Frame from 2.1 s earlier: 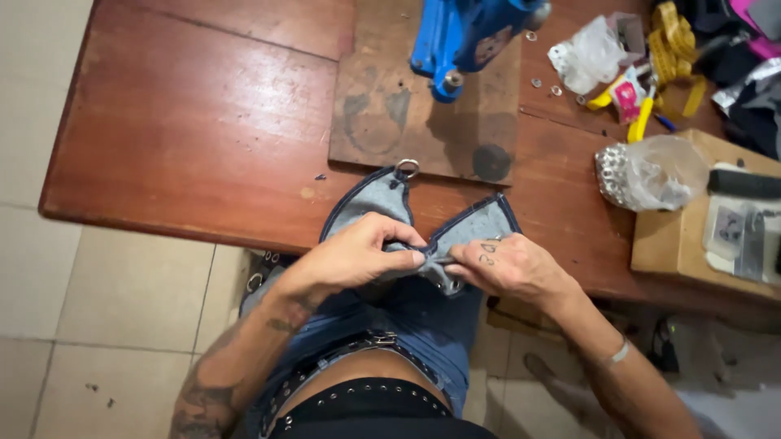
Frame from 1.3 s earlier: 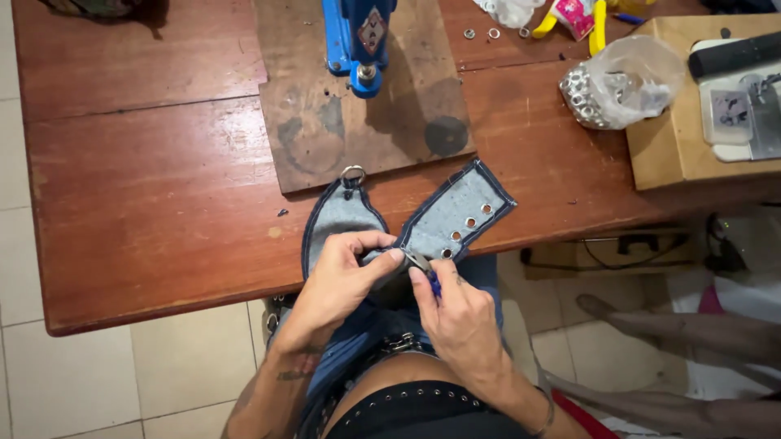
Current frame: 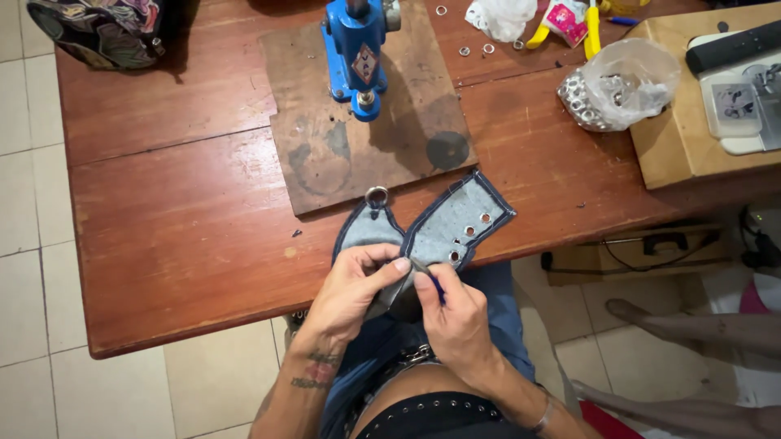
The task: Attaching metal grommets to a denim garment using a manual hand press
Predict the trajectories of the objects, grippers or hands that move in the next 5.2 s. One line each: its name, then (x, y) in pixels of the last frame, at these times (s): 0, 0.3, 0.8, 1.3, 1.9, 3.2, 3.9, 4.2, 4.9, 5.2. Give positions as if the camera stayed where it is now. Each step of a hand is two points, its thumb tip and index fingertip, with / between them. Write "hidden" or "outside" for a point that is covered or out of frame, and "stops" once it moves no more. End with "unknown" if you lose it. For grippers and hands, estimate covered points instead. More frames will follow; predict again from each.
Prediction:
denim garment with grommets: (409, 248) (412, 252) (414, 253) (418, 257) (415, 259) (258, 270) (342, 290) (335, 287) (338, 290) (326, 311)
purple thread snips: (430, 279) (472, 289) (449, 283) (440, 281) (438, 284) (549, 163) stops
silver metal grommet: hidden hidden hidden hidden hidden hidden hidden hidden (437, 86) (356, 102)
left hand: (410, 263)/(413, 260) (414, 267)/(414, 263) (416, 269)/(418, 266) (420, 281)/(420, 281) (418, 287)/(419, 285) (274, 257)/(291, 242) (371, 330)/(373, 327) (369, 330)/(371, 327) (368, 331)/(371, 329) (355, 347)/(358, 342)
right hand: (421, 282)/(423, 280) (452, 287)/(457, 287) (434, 292)/(447, 275) (439, 291)/(451, 275) (444, 291)/(447, 278) (638, 96)/(616, 80) (608, 96)/(610, 81) (609, 90)/(604, 88) (434, 98)/(453, 71) (355, 104)/(387, 68)

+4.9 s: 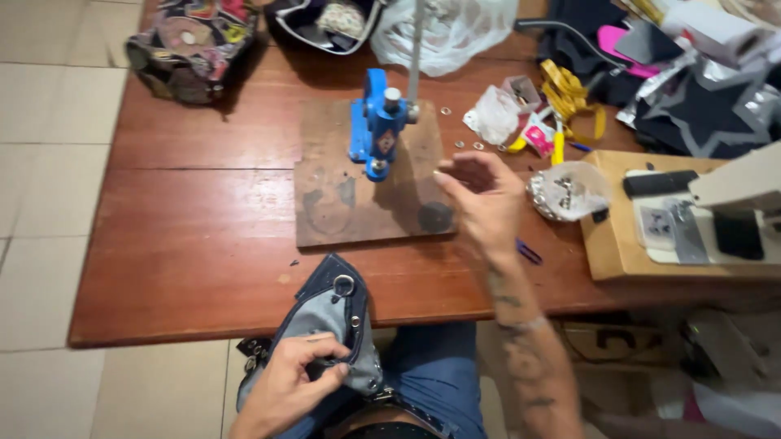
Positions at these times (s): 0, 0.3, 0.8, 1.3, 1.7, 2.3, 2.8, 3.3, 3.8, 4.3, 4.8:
denim garment with grommets: (326, 322) (313, 338) (356, 342) (362, 308) (336, 251) (333, 189) (358, 183) (365, 188) (353, 190) (354, 188) (359, 186)
silver metal grommet: (442, 168) (377, 168) (374, 173) (374, 173) (374, 173) hidden hidden hidden hidden hidden hidden
left hand: (346, 365)/(349, 364) (333, 377)/(336, 373) (330, 321)/(347, 303) (355, 326)/(318, 261) (353, 220)/(353, 217) (360, 163)/(356, 157) (358, 170)/(361, 146) (374, 168)/(376, 152) (378, 168)/(375, 153) (376, 169)/(380, 152) (383, 171)/(381, 154)
right hand: (437, 177)/(455, 160) (376, 169)/(405, 147) (372, 313)/(365, 306) (378, 285)/(372, 283) (388, 211)/(385, 210) (387, 161)/(391, 161) (388, 164)/(390, 163) (384, 164)/(387, 164) stops

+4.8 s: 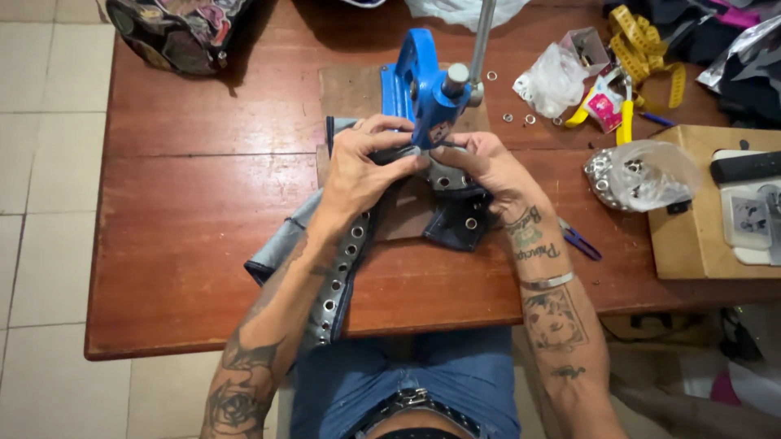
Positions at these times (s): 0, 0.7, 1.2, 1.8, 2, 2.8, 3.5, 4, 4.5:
denim garment with grommets: (397, 180) (394, 188) (391, 184) (415, 178) (420, 173) (395, 183) (386, 185) stops
small white plastic bag of washers: (550, 80) (550, 80) (557, 73) (561, 66) (548, 69) (538, 68) (550, 76) stops
bunch of silver washers: hidden hidden hidden hidden hidden hidden (552, 55) (476, 98) (463, 112)
right hand: (424, 153)/(429, 156) (520, 108)/(528, 97) (601, 36)/(592, 26) (580, 74)/(570, 63) (565, 77)/(559, 76) (539, 76)/(536, 74) (548, 62)/(543, 54) (466, 99)/(470, 74) (469, 102)/(485, 88)

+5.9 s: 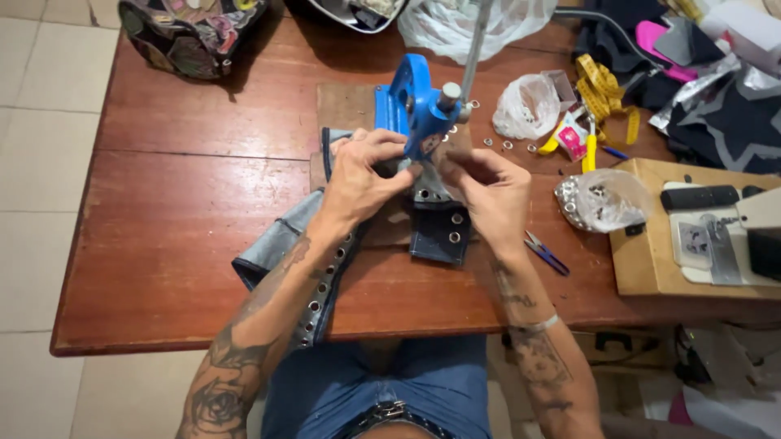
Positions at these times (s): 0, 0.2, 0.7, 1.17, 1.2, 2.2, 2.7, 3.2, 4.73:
denim garment with grommets: (384, 205) (384, 203) (375, 204) (376, 207) (375, 206) (378, 196) (376, 195) (373, 200) (363, 203)
metal lever of the blue hand press: (476, 51) (476, 51) (476, 51) (476, 51) (476, 51) (476, 51) (476, 51) (476, 51) (527, 73)
left hand: (421, 170)/(423, 152) (419, 172)/(420, 154) (419, 172)/(418, 152) (420, 178)/(420, 152) (419, 178)/(420, 151) (405, 162)/(412, 159) (413, 170)/(413, 154) stops
right hand: (435, 165)/(444, 154) (424, 160)/(432, 153) (417, 163)/(427, 155) (409, 159)/(427, 144) (410, 159)/(432, 141) (418, 168)/(434, 136) (410, 171)/(425, 133) (407, 172)/(422, 143) outside/(582, 9)

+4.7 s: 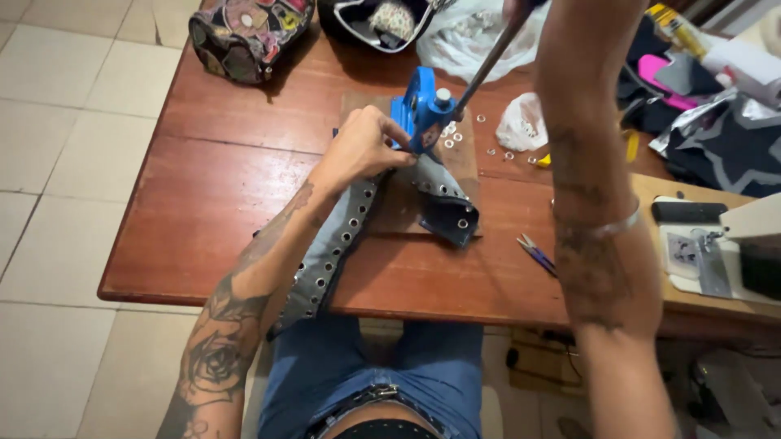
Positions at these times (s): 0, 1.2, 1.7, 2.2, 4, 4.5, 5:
denim garment with grommets: (372, 189) (350, 170) (333, 163) (328, 166) (383, 144) (383, 144) (377, 163)
metal lever of the blue hand press: (491, 59) (476, 127) (472, 99) (447, 106) hidden (471, 132) (466, 109)
left hand: (414, 162)/(416, 145) (324, 185)/(318, 174) (317, 137)/(297, 151) (316, 144)/(326, 153) (445, 54)/(432, 99) (441, 45)/(444, 78) (395, 134)/(404, 124)
right hand: outside/(526, 11) (506, 145)/(478, 175) (514, 157)/(500, 204) (481, 209)/(479, 237) unknown

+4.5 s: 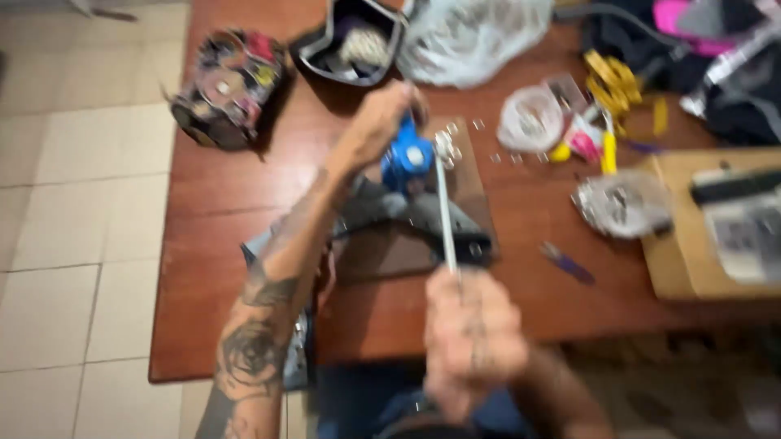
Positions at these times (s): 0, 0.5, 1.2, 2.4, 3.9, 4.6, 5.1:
denim garment with grommets: (366, 207) (370, 224) (376, 240) (404, 337) (421, 340) (417, 355) (404, 324)
metal lever of the blue hand press: (445, 217) (440, 178) (435, 140) stops
silver metal grommet: hidden hidden hidden (429, 313) hidden (440, 341) (433, 313)
left hand: (409, 95)/(422, 122) (382, 192)/(392, 173) (396, 219)/(390, 214) (424, 313)/(434, 318) (426, 328)/(416, 298) (392, 364)/(378, 345) (302, 334)/(283, 326)

